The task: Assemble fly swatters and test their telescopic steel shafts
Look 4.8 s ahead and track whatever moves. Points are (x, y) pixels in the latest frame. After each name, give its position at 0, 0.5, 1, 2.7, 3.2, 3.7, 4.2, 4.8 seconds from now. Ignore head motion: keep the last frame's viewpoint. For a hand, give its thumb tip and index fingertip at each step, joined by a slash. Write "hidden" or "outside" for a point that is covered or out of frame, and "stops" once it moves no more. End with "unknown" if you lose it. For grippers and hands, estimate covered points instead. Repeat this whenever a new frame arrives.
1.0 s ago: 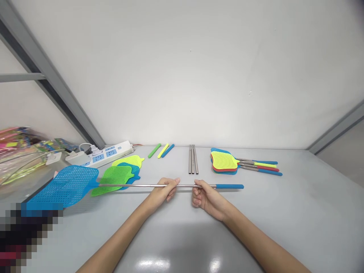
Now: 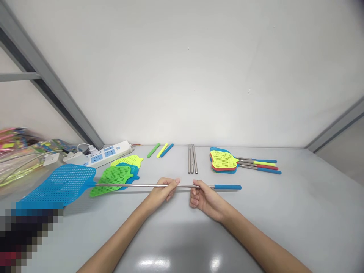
blue telescopic fly swatter: (144, 186) (143, 186) (138, 195) (133, 193) (133, 193) (131, 193) (133, 198) (138, 197)
left hand: (180, 180)/(170, 196) (180, 181)/(171, 197) (186, 188)/(182, 207) (186, 190)/(180, 209) (186, 190)/(180, 208) (185, 187)/(180, 207) (184, 186)/(182, 206) (187, 191)/(183, 212)
right hand: (196, 181)/(197, 194) (196, 180)/(197, 194) (193, 184)/(194, 205) unknown

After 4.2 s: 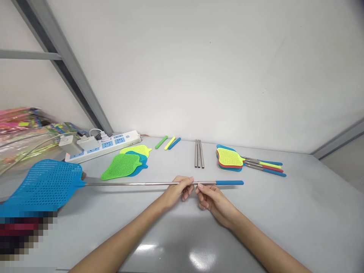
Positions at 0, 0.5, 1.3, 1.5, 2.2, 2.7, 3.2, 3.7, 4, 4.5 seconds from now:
left hand: (193, 177)/(190, 196) (196, 182)/(191, 201) (197, 183)/(194, 202) (197, 183)/(193, 202) (197, 182)/(188, 202) (193, 180)/(182, 193) (190, 178)/(178, 189) (188, 179)/(178, 191) (194, 183)/(183, 194) (194, 183)/(182, 192)
right hand: (203, 184)/(198, 194) (202, 183)/(202, 198) (203, 183)/(203, 198) (203, 184)/(205, 198) (204, 184)/(209, 197) (206, 181)/(207, 194) (209, 180)/(208, 192) (210, 179)/(208, 195) (205, 184)/(213, 200) (207, 181)/(218, 197)

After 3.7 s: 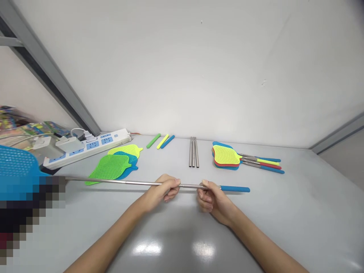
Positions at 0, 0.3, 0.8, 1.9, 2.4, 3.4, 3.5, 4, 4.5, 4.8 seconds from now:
blue telescopic fly swatter: (132, 183) (135, 187) (137, 190) (135, 197) (135, 196) (135, 194) stops
left hand: (181, 181)/(169, 195) (186, 186)/(174, 199) (187, 186)/(173, 197) (198, 189)/(193, 209) (196, 189)/(192, 211) (194, 188)/(193, 211) (194, 188)/(192, 212) (192, 187)/(190, 212) stops
right hand: (204, 181)/(203, 198) (198, 186)/(207, 204) (201, 183)/(212, 200) (199, 185)/(200, 210) (197, 187)/(202, 210) (198, 188)/(201, 210) (198, 188)/(200, 210) (199, 187)/(199, 210) stops

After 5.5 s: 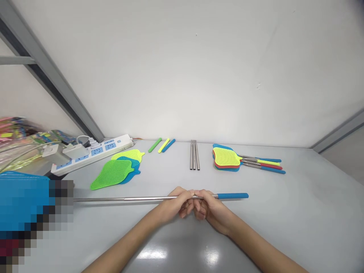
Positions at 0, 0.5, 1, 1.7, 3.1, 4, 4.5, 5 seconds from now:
blue telescopic fly swatter: (136, 199) (137, 198) (137, 199) (138, 198) (137, 193) (138, 188) (137, 186) (136, 183)
left hand: (194, 192)/(195, 215) (194, 191)/(195, 214) (194, 192)/(196, 214) (195, 191)/(196, 214) (193, 190)/(178, 203) (187, 187)/(173, 201) (184, 185)/(170, 198) (180, 183)/(165, 195)
right hand: (197, 192)/(202, 211) (198, 192)/(201, 211) (197, 193)/(201, 211) (197, 193)/(202, 212) (198, 191)/(207, 205) (200, 189)/(210, 203) (202, 188)/(212, 201) (205, 186)/(214, 198)

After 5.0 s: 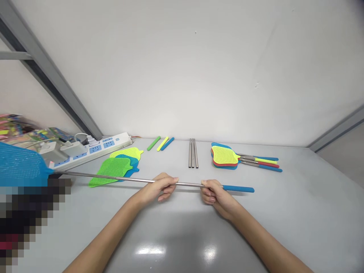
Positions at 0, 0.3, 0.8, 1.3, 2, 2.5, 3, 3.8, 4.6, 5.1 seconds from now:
blue telescopic fly swatter: (134, 180) (132, 177) (143, 175) (149, 174) (156, 171) (155, 171) (153, 170) (154, 169) (150, 175) (147, 172)
left hand: (178, 179)/(164, 192) (176, 175)/(162, 187) (177, 173)/(167, 186) (176, 170)/(172, 184) (174, 168)/(175, 181) (174, 169)/(175, 180) (176, 170)/(176, 180) (176, 168)/(175, 180) (174, 170)/(175, 183) (172, 167)/(166, 182)
right hand: (203, 182)/(212, 195) (207, 178)/(216, 189) (210, 175)/(218, 187) (218, 169)/(225, 183) (218, 169)/(225, 184) (217, 168)/(221, 183) (218, 168)/(222, 182) (218, 168)/(221, 182) (217, 169)/(222, 183) (217, 169)/(225, 181)

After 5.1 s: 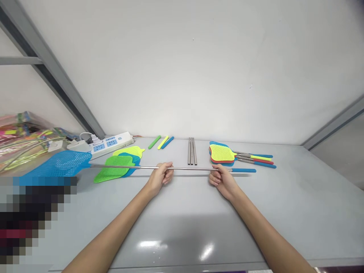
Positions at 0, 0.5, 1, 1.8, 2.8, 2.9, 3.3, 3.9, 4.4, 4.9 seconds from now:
blue telescopic fly swatter: (149, 168) (144, 165) (142, 170) (132, 177) (137, 173) (137, 174) (136, 173) (136, 173) (134, 175) (143, 168)
left hand: (172, 163)/(166, 177) (170, 162)/(160, 174) (169, 163)/(161, 178) (183, 172)/(174, 190) (182, 171)/(170, 184) (182, 171)/(170, 183) (179, 170)/(166, 183) (173, 168)/(160, 180) (177, 169)/(166, 183) (182, 172)/(184, 185)
right hand: (214, 165)/(222, 176) (216, 164)/(225, 172) (221, 162)/(224, 177) (202, 174)/(204, 190) (207, 173)/(217, 183) (207, 173)/(218, 183) (209, 172)/(219, 181) (216, 168)/(226, 176) (217, 164)/(223, 177) (227, 161)/(231, 175)

